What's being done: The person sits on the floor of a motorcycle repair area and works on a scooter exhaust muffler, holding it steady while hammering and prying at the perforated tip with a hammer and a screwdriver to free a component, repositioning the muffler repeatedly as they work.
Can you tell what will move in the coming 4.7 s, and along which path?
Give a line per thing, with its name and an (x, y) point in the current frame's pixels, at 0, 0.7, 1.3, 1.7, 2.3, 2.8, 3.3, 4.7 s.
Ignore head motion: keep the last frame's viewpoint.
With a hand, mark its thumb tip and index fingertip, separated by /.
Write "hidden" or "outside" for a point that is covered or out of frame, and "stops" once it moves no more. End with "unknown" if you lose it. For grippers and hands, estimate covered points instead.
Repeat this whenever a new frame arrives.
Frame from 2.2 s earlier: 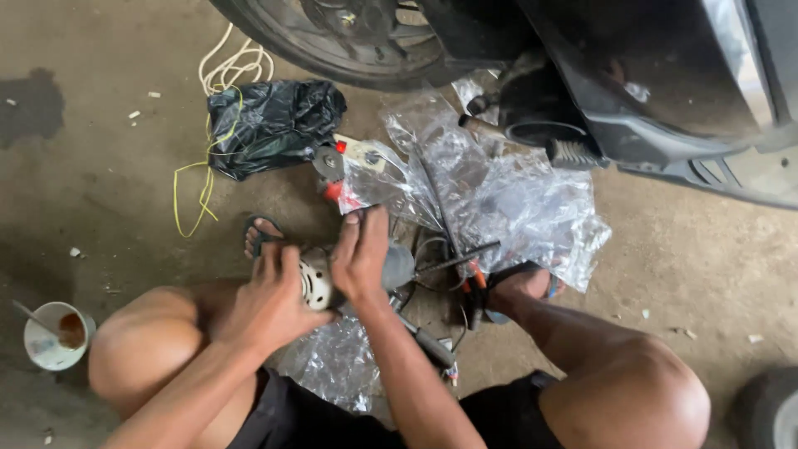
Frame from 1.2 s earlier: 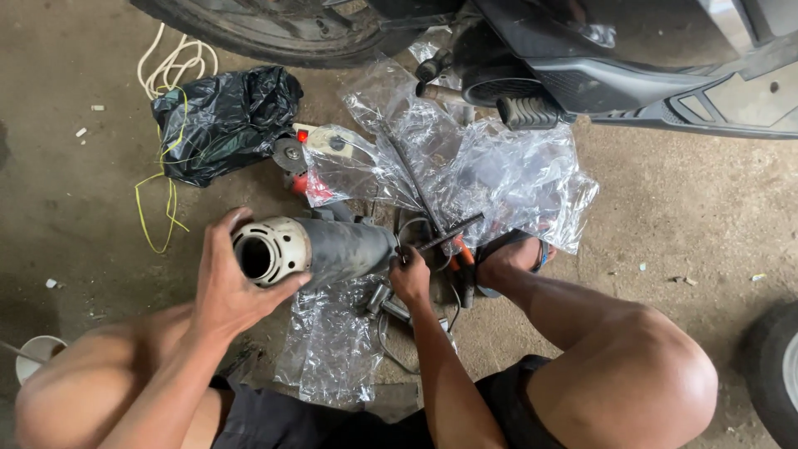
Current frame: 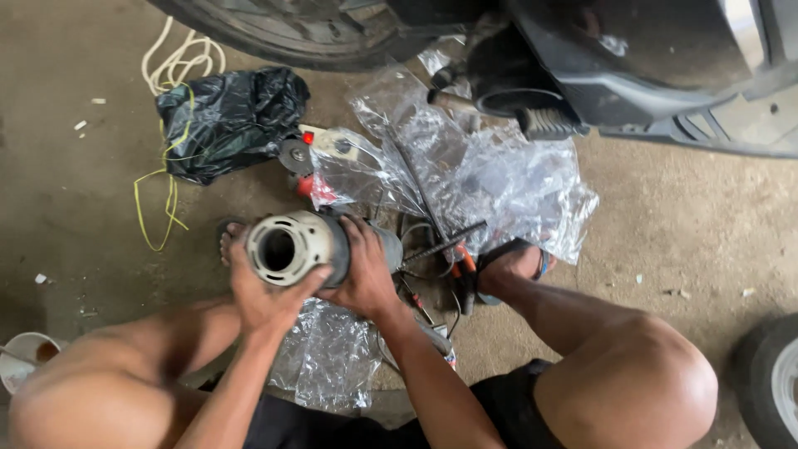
grey exhaust muffler with perforated cream tip: (318, 249) (353, 272) (358, 282) (345, 233) (334, 197) (345, 178) (349, 177) (352, 178)
left hand: (331, 268)/(261, 226) (393, 320)/(316, 257) (373, 334)/(320, 260) (365, 284)/(294, 204) (370, 221)/(323, 152) (392, 174)/(331, 138) (383, 165)/(336, 135) (408, 172)/(344, 132)
right hand: (311, 284)/(342, 217) (332, 287)/(362, 233) (343, 288)/(391, 239) (357, 265)/(382, 223) (320, 205)/(300, 148) (339, 177)/(325, 128) (347, 160)/(337, 127) (361, 166)/(340, 121)

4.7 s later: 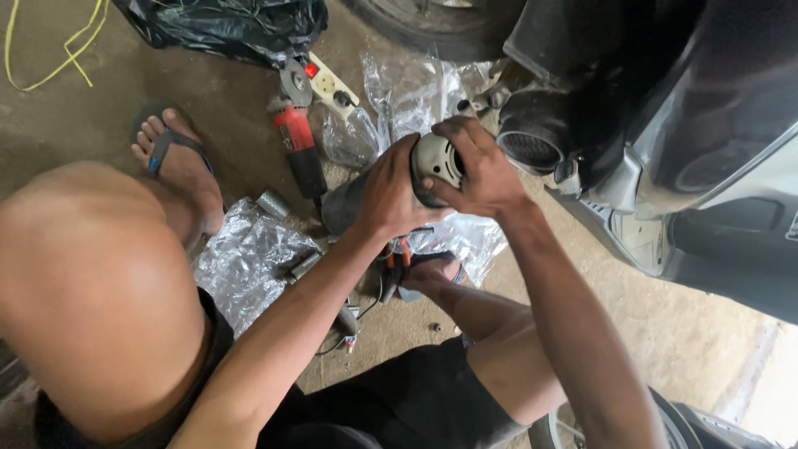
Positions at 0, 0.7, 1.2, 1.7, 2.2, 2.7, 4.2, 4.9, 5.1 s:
grey exhaust muffler with perforated cream tip: (401, 178) (410, 173) (421, 172) (428, 184) (425, 188) (419, 182) (432, 197) (431, 191) (431, 189)
steel hammer with black handle: (334, 306) (334, 306) (334, 306) (334, 306) (334, 306) (329, 289) (517, 292) (523, 287) (560, 283)
left hand: (445, 199)/(418, 135) (439, 173)/(425, 133) (459, 221)/(439, 127) (456, 206)/(452, 132) (420, 201)/(423, 134) (419, 198)/(408, 132) (461, 201)/(437, 141) (453, 198)/(442, 137) (452, 196)/(444, 127)
right hand: (425, 176)/(435, 129) (429, 170)/(444, 129) (461, 155)/(465, 118) (431, 252)/(431, 245) (337, 298)/(348, 293) (330, 302)/(330, 294) (459, 245)/(452, 262) (474, 245)/(463, 245) (500, 235)/(488, 242)

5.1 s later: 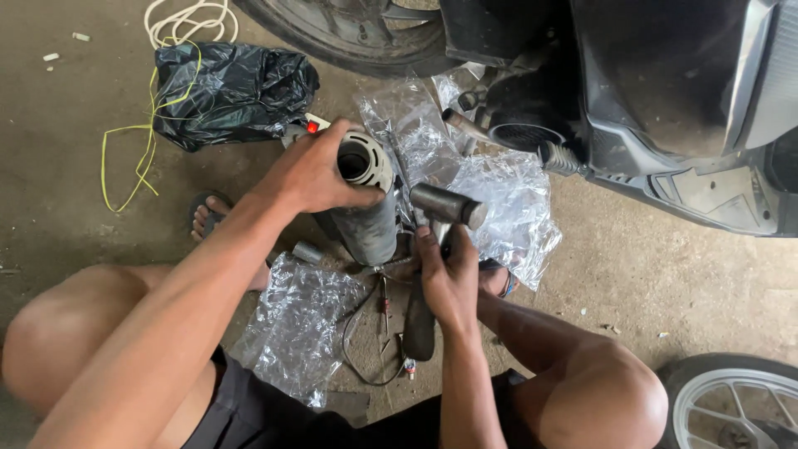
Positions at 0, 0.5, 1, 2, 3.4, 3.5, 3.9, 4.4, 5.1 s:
grey exhaust muffler with perforated cream tip: (363, 197) (365, 191) (358, 193) (357, 197) (377, 176) (375, 175) (371, 184) stops
steel hammer with black handle: (430, 259) (412, 196) (393, 211) (454, 248) (426, 241) (419, 239) (403, 237) (397, 228) (416, 282)
left hand: (379, 198)/(361, 136) (384, 195)/(348, 136) (379, 196)/(347, 131) (367, 186)/(353, 123) (404, 163)/(366, 105) (404, 163)/(368, 109) (403, 161)/(367, 109) (396, 165)/(360, 116) (392, 170)/(349, 133)
right hand: (421, 223)/(421, 233) (389, 181)/(412, 186) (383, 198)/(409, 202) (456, 198)/(458, 205) (422, 222)/(433, 212) (419, 223)/(430, 212) (401, 221)/(409, 215) (395, 229)/(406, 216) (424, 250)/(427, 253)

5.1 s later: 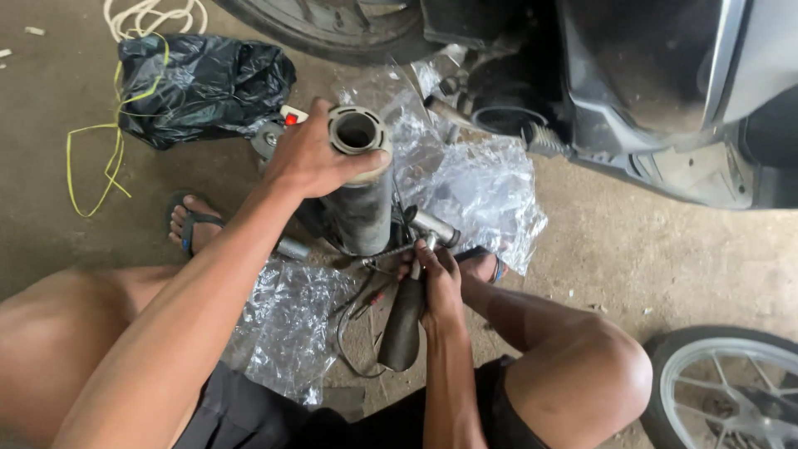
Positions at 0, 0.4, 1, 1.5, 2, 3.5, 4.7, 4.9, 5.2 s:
grey exhaust muffler with perforated cream tip: (359, 178) (390, 201) (368, 166) (380, 188) (374, 160) (357, 192) (358, 200) (364, 198) (366, 201)
steel hammer with black handle: (415, 277) (409, 277) (409, 273) (390, 277) (402, 278) (374, 305) stops
left hand: (384, 161)/(336, 124) (413, 207)/(369, 149) (358, 153)/(304, 119) (374, 186)/(336, 123) (361, 145)/(328, 107) (319, 242)/(343, 144) (398, 236)/(382, 157) stops
right hand: (421, 243)/(423, 247) (415, 241)/(415, 243) (421, 239)/(415, 240) (404, 242)/(392, 249) (422, 240)/(408, 242) (317, 232)/(360, 149) (385, 203)/(405, 152) (394, 194)/(416, 156) (390, 201)/(417, 156)

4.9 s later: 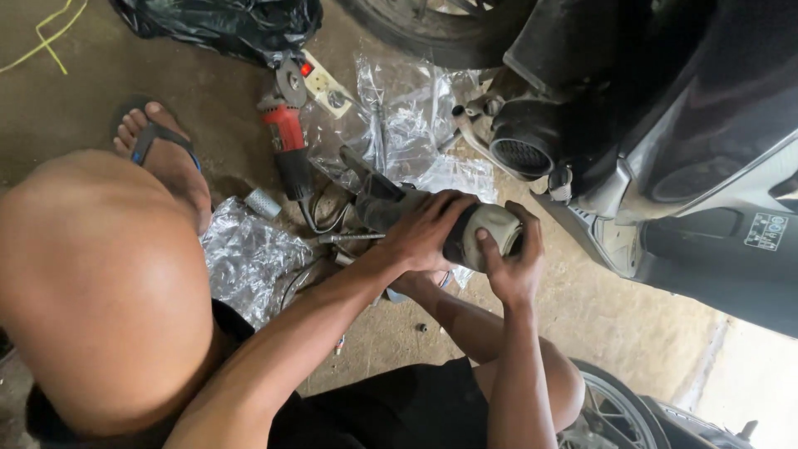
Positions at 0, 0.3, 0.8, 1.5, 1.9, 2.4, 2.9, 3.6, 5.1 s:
grey exhaust muffler with perforated cream tip: (439, 224) (439, 227) (439, 226) (455, 221) (463, 213) (436, 188) (449, 205) (454, 191) (463, 205)
left hand: (452, 261)/(473, 200) (452, 263)/(473, 200) (456, 272)/(478, 200) (451, 259)/(463, 173) (478, 251)/(466, 155) (434, 209)/(423, 125) (452, 214)/(418, 152) (467, 172)/(448, 134) (470, 193)/(462, 156)
right hand: (477, 235)/(508, 211) (473, 240)/(507, 210) (459, 238)/(494, 215) (502, 219)/(511, 193) (505, 207)/(503, 191) (355, 288)/(356, 286) (341, 300)/(340, 305) (344, 286)/(339, 300) (478, 257)/(467, 239)

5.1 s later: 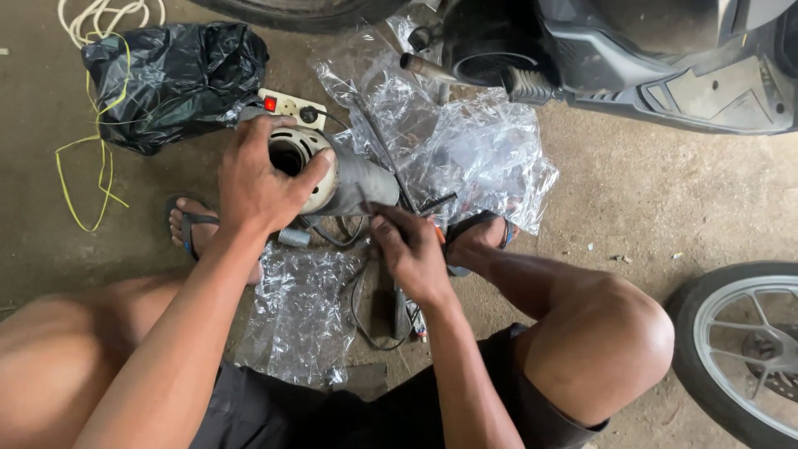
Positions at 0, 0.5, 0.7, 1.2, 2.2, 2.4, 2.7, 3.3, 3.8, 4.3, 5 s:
grey exhaust muffler with perforated cream tip: (330, 175) (337, 177) (337, 174) (344, 168) (341, 175) (339, 175) (340, 179) (338, 178) (329, 183) (303, 162) (329, 176)
thin screwdriver with red collar: (397, 222) (372, 234) (369, 232) (375, 224) (373, 243) (364, 235) (346, 257) (313, 243) (308, 225) (300, 191) (414, 151)
left hand: (325, 159)/(291, 126) (329, 161)/(295, 128) (334, 170)/(295, 125) (340, 186)/(308, 126) (336, 193)/(303, 132) (335, 196)/(299, 131) (332, 203)/(301, 138) (328, 205)/(300, 134) (309, 205)/(295, 140) (301, 185)/(301, 123) (320, 176)/(300, 131)
right hand: (376, 221)/(363, 205) (364, 233)/(353, 217) (360, 235)/(352, 218) (366, 227)/(356, 211) (367, 244)/(354, 221) (360, 233)/(351, 219) (351, 228)/(340, 213) (320, 245)/(302, 230) (292, 238)/(291, 215) (298, 201)/(304, 187) (438, 151)/(424, 141)

